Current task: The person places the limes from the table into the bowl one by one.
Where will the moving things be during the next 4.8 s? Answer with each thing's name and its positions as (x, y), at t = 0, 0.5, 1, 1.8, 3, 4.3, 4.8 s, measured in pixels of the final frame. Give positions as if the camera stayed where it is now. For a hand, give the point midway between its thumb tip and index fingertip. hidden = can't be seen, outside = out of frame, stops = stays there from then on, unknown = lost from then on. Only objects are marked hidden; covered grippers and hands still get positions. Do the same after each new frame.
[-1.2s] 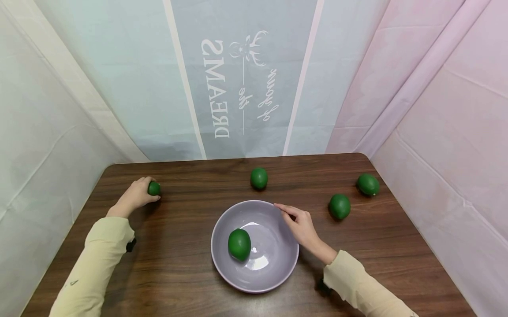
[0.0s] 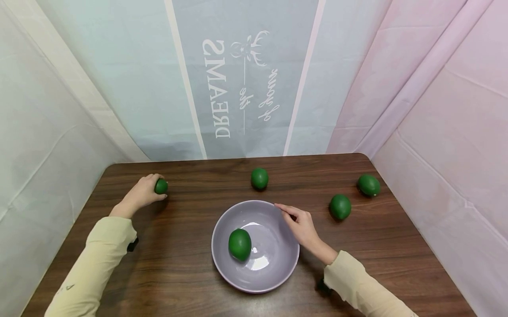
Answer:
green lime: (160, 187) (164, 187) (167, 187) (174, 187) (180, 189) (195, 193) (201, 196)
left hand: (165, 187) (169, 188) (173, 188) (180, 189) (187, 191) (203, 196) (209, 198)

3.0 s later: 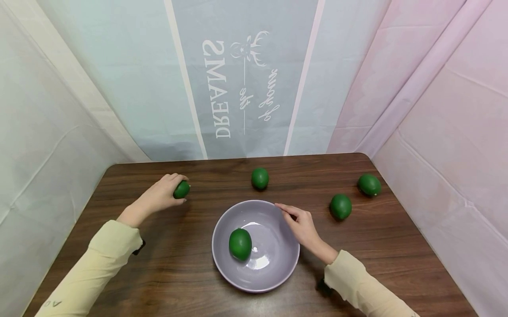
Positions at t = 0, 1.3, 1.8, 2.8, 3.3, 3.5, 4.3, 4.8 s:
green lime: (181, 189) (196, 193) (201, 196) (212, 200) (217, 202) (220, 204) (228, 207) (234, 209)
left hand: (188, 191) (204, 196) (209, 198) (220, 203) (226, 205) (229, 207) (237, 210) (244, 212)

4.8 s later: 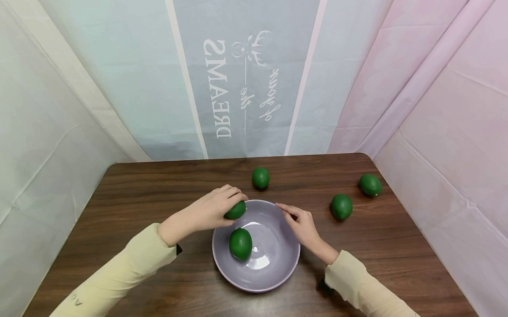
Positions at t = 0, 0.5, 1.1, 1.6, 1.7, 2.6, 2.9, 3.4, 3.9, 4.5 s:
green lime: (234, 209) (242, 211) (250, 216) (255, 220) (257, 222) (261, 230) (262, 233) (263, 236) stops
left hand: (244, 212) (251, 215) (259, 220) (265, 227) (267, 228) (270, 240) (270, 243) (271, 244) (268, 246) (267, 241)

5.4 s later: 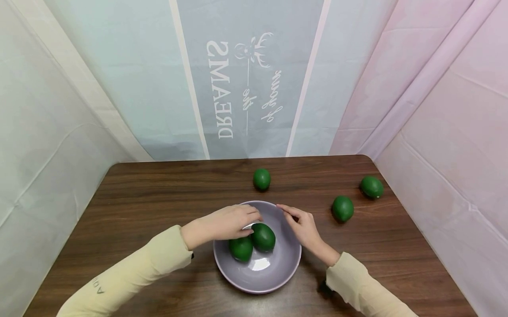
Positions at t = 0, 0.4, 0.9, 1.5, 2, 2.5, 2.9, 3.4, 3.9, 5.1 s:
left hand: (260, 229) (257, 221) (250, 212) (244, 209) (239, 208) (236, 208) (235, 210) stops

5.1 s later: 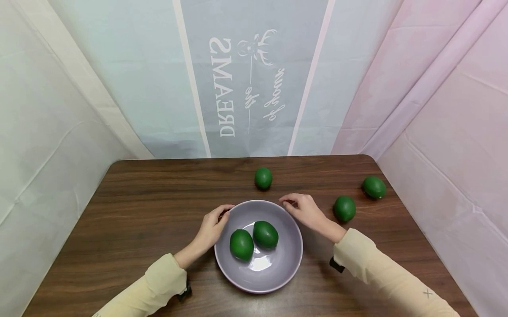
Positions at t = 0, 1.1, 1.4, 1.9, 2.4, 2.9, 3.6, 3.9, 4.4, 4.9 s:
right hand: (286, 203) (283, 186) (280, 181) (276, 178) (273, 175) (268, 174) (262, 175) (261, 176) (260, 181) (262, 184)

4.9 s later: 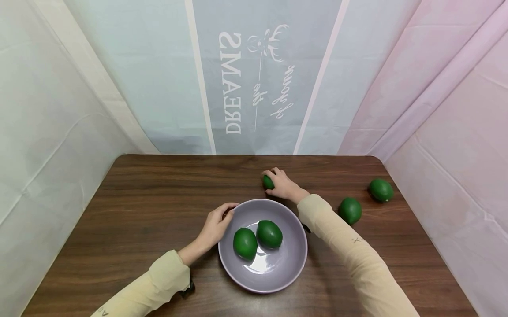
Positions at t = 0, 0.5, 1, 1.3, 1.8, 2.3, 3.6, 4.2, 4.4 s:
green lime: (270, 181) (273, 181) (276, 182) (279, 183) (285, 184) (289, 185) (296, 190) (296, 193) (296, 195)
right hand: (267, 182) (271, 182) (275, 182) (277, 184) (282, 185) (286, 186) (291, 192) (292, 195) (291, 198)

